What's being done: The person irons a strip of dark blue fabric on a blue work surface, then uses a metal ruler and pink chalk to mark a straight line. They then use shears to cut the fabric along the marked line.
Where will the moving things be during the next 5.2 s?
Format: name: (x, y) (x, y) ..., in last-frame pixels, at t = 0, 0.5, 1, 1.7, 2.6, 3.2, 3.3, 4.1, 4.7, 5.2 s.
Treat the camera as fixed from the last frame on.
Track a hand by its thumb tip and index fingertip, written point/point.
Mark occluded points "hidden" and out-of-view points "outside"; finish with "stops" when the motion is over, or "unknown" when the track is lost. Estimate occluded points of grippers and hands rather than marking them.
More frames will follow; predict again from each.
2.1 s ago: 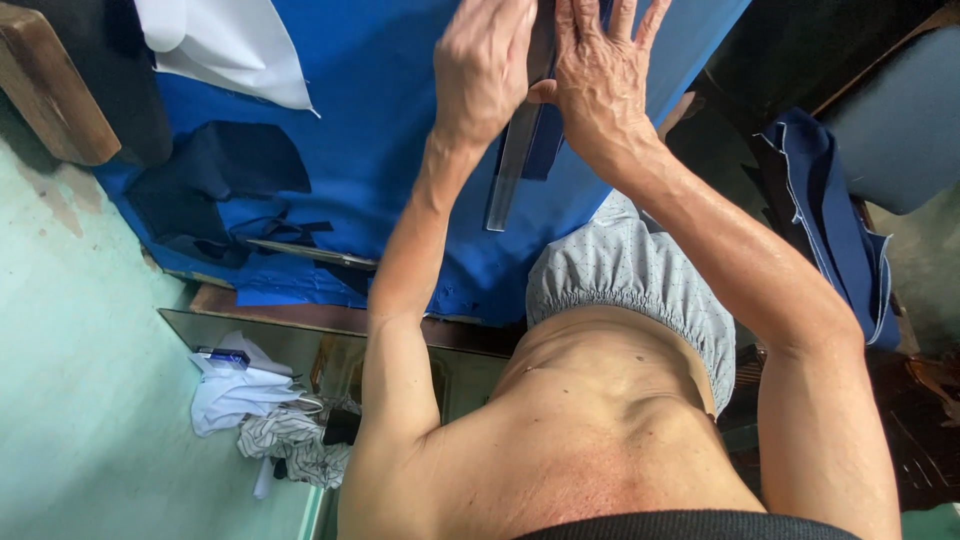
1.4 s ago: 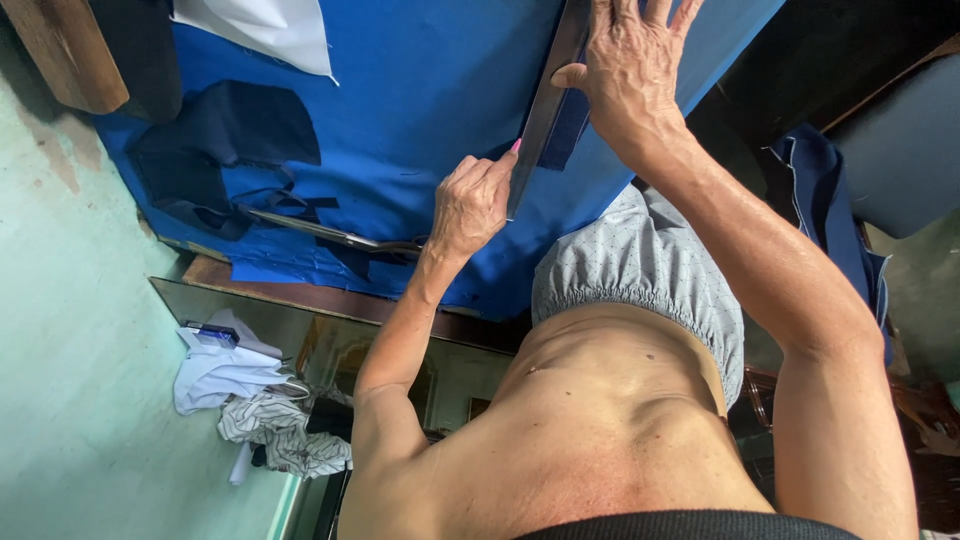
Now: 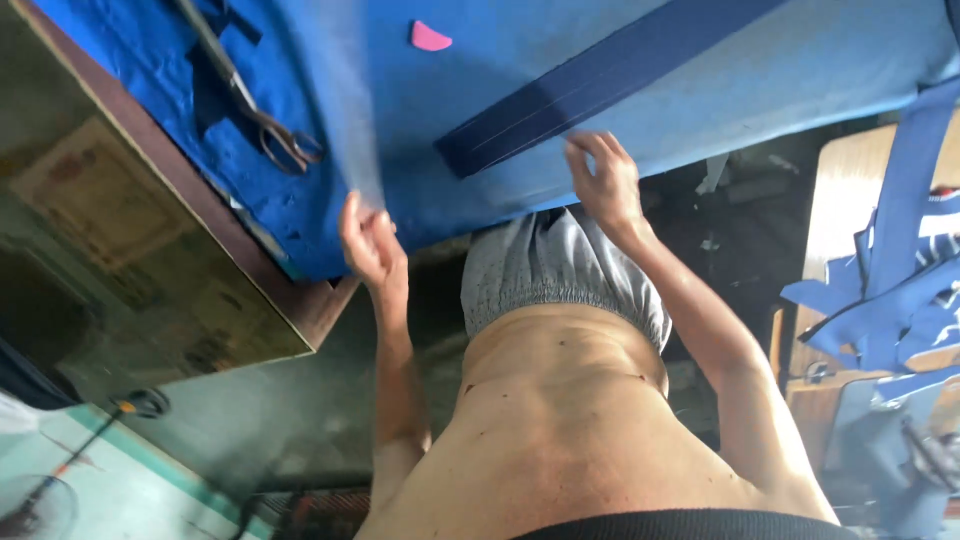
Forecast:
metal ruler: (348, 98) (199, 293) (362, 168) (447, 148) (420, 131) (489, 113) (488, 111) (487, 125) (511, 112) (504, 102)
pink tailor's chalk: (429, 36) hidden hidden (465, 155) (585, 145) (617, 161) (620, 160) (635, 118) (674, 39) (663, 31)
left hand: (386, 212)/(363, 197) (310, 288)/(316, 259) (378, 197)/(381, 183) (451, 172)/(449, 181) (389, 166)/(395, 146) (425, 169)/(417, 142) (414, 175)/(404, 153) (417, 170)/(414, 153) (432, 161)/(423, 150) (430, 151)/(418, 144)

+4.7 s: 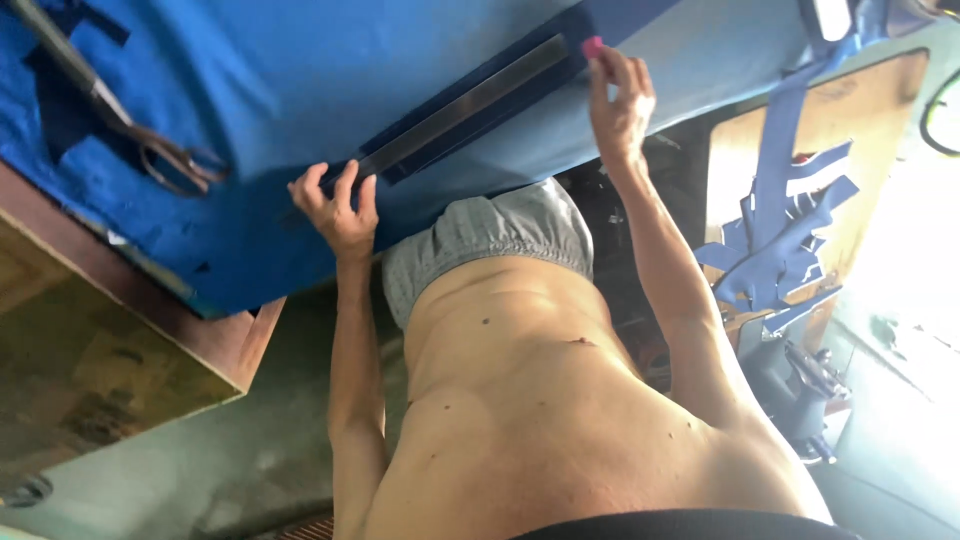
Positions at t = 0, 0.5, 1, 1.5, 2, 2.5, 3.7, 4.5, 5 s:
metal ruler: (442, 120) (434, 110) (319, 63) stops
pink tailor's chalk: (593, 48) (583, 42) (574, 15) outside outside outside outside hidden hidden
large metal shears: (127, 127) (127, 127) (127, 127) (140, 149) (314, 242) (439, 238) (429, 219) (332, 198) (338, 226)
left hand: (367, 177)/(356, 167) (364, 167)/(349, 159) (222, 175)/(197, 161) (191, 172)/(157, 159) (360, 264)/(373, 287) (481, 288)/(488, 305) (470, 249)/(484, 269) (360, 248)/(360, 274) (301, 275)/(284, 286)

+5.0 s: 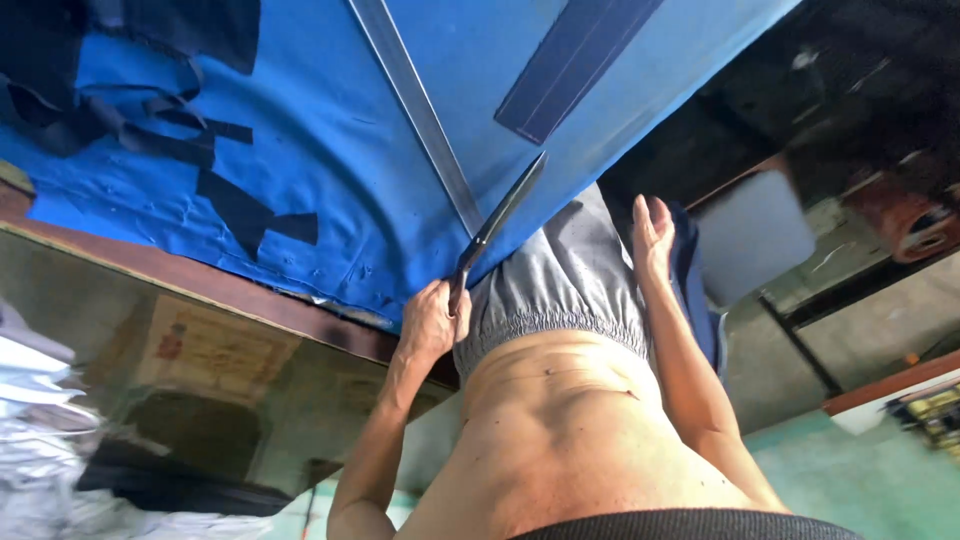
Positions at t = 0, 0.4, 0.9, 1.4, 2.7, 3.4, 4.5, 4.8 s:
large metal shears: (483, 237) (493, 228) (493, 221) (497, 218) (506, 206) (512, 197) (529, 174) (545, 156)
left hand: (464, 293)/(453, 308) (476, 277)/(465, 294) (476, 266)/(462, 283) (479, 263)/(468, 280) (488, 247)/(475, 270) (493, 238)/(481, 259) (508, 217)/(497, 238) (526, 200)/(513, 220)
right hand: (640, 205)/(657, 193) (587, 195)/(584, 183) (570, 180)/(565, 171) (570, 175)/(565, 169) (571, 175)/(566, 171) (583, 118)/(577, 111) (579, 120)/(572, 117) (581, 120)/(571, 121)

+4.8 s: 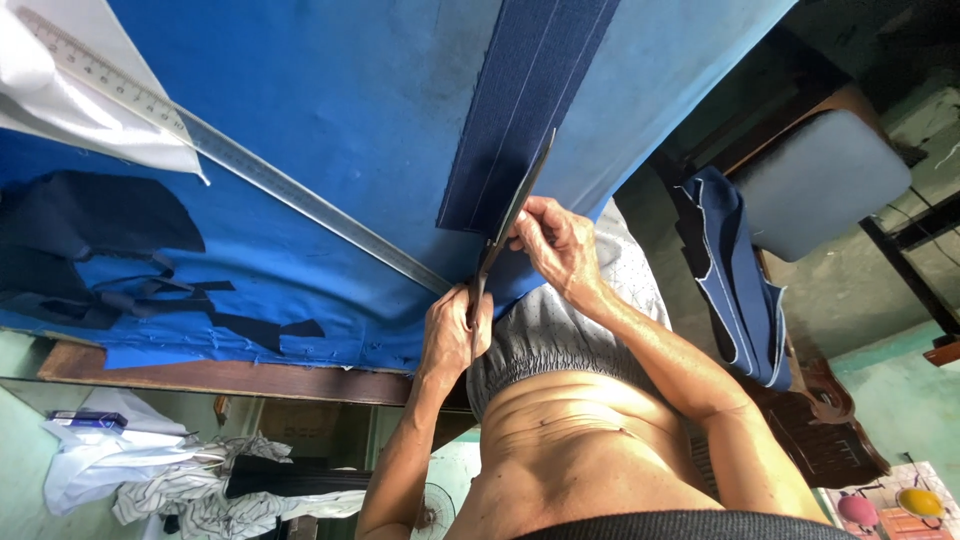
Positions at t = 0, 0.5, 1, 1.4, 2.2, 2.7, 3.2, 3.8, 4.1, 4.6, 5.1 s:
large metal shears: (498, 243) (505, 230) (509, 215) (514, 202) (537, 161) (539, 152) (491, 243) (450, 298) (446, 287) stops
long dark blue fabric strip: (533, 90) (533, 90) (533, 90) (533, 90) (533, 90) (533, 90) (533, 90) (533, 90) (533, 90) (543, 108) (536, 116)
left hand: (487, 292)/(480, 311) (495, 278)/(484, 301) (502, 263)/(490, 290) (506, 253)/(495, 284) (528, 220)/(517, 251) (530, 213)/(518, 248) (478, 314)/(473, 321) (440, 358)/(435, 365) (441, 336)/(435, 346) stops
right hand: (520, 212)/(512, 211) (523, 211)/(518, 212) (523, 212)/(519, 214) (528, 212)/(523, 214) (532, 208)/(528, 213) (533, 208)/(528, 214) outside (523, 244)/(481, 255) (505, 230)/(491, 219) (481, 239)/(478, 236) (480, 240)/(477, 238)

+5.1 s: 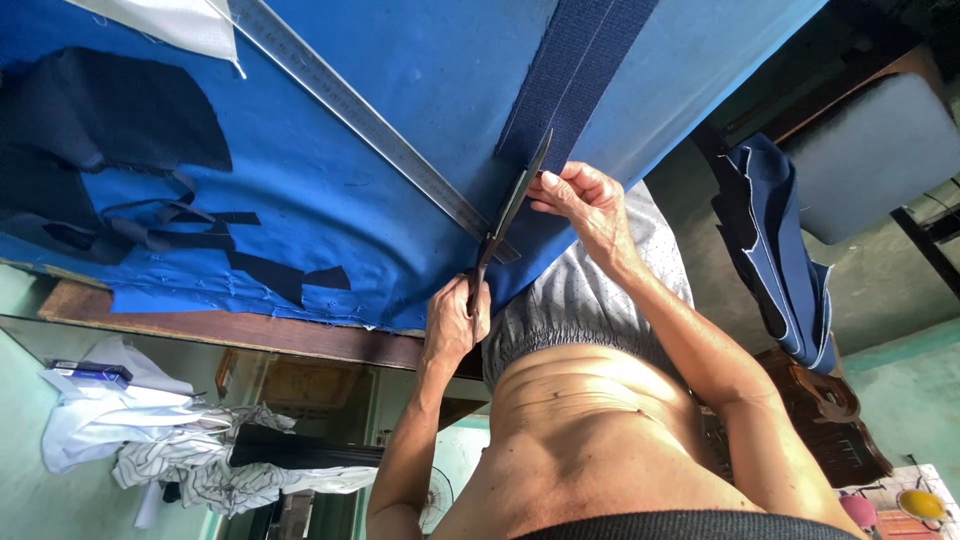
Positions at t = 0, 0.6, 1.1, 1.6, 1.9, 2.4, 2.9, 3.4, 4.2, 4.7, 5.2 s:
large metal shears: (495, 239) (496, 237) (502, 225) (512, 208) (524, 192) (534, 173) (541, 162) (548, 145) (579, 96) (588, 74) (603, 50)
long dark blue fabric strip: (579, 72) (574, 76) (575, 63) (573, 44) (581, 37) (588, 19) outside outside outside outside outside
left hand: (483, 282)/(477, 301) (484, 282)/(476, 304) (490, 272)/(482, 297) (500, 257)/(491, 284) (514, 241)/(503, 268) (527, 224)/(516, 251) (535, 214)/(521, 238) (540, 201)/(528, 232) (569, 155)/(552, 195) (585, 133)/(564, 178) (600, 108)/(579, 156)
right hand: (547, 174)/(541, 172) (545, 174)/(539, 172) (547, 175)/(540, 173) (545, 178)/(538, 174) (545, 179)/(539, 177) (549, 170)/(537, 175) (589, 123)/(577, 117) (583, 128)/(578, 129) stops

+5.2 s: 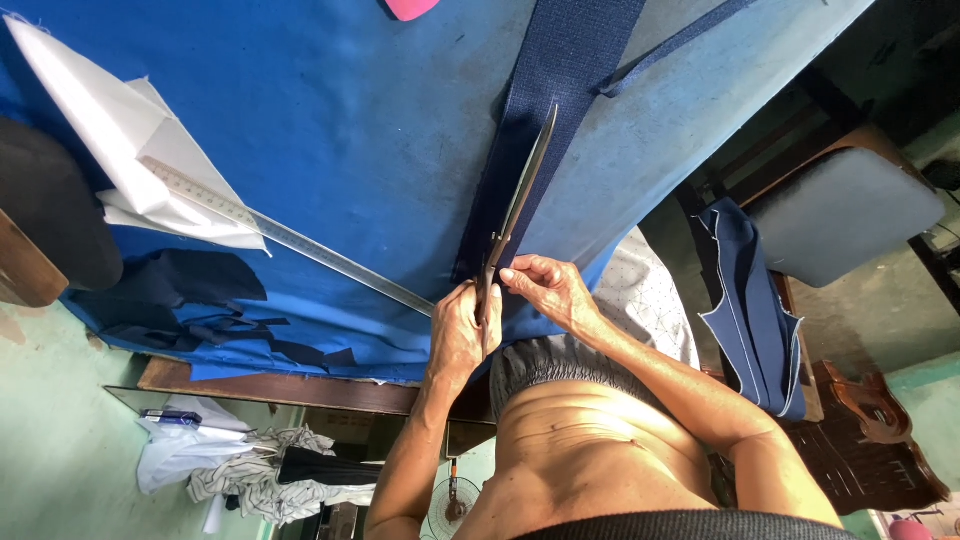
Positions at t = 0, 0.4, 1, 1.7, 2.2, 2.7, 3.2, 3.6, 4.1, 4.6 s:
large metal shears: (501, 240) (489, 258) (450, 338) (445, 324) (443, 325) (445, 323) (445, 319) stops
long dark blue fabric strip: (549, 108) (544, 117) (510, 205) (515, 213) (511, 215) (511, 217) (515, 209) (514, 206) (515, 202) (515, 198)
left hand: (498, 283)/(490, 310) (484, 306)/(477, 326) (438, 390)/(437, 394) (440, 361)/(436, 366) (438, 359)/(433, 368) (436, 359)/(434, 375) (438, 354)/(434, 372) (441, 353)/(436, 368) (443, 349)/(438, 365) (443, 355)/(437, 374)
right hand: (505, 276)/(503, 269) (500, 277)/(497, 274) (488, 313)/(482, 308) (475, 282)/(471, 276) (470, 285)/(469, 284) (468, 287)/(465, 284) stops

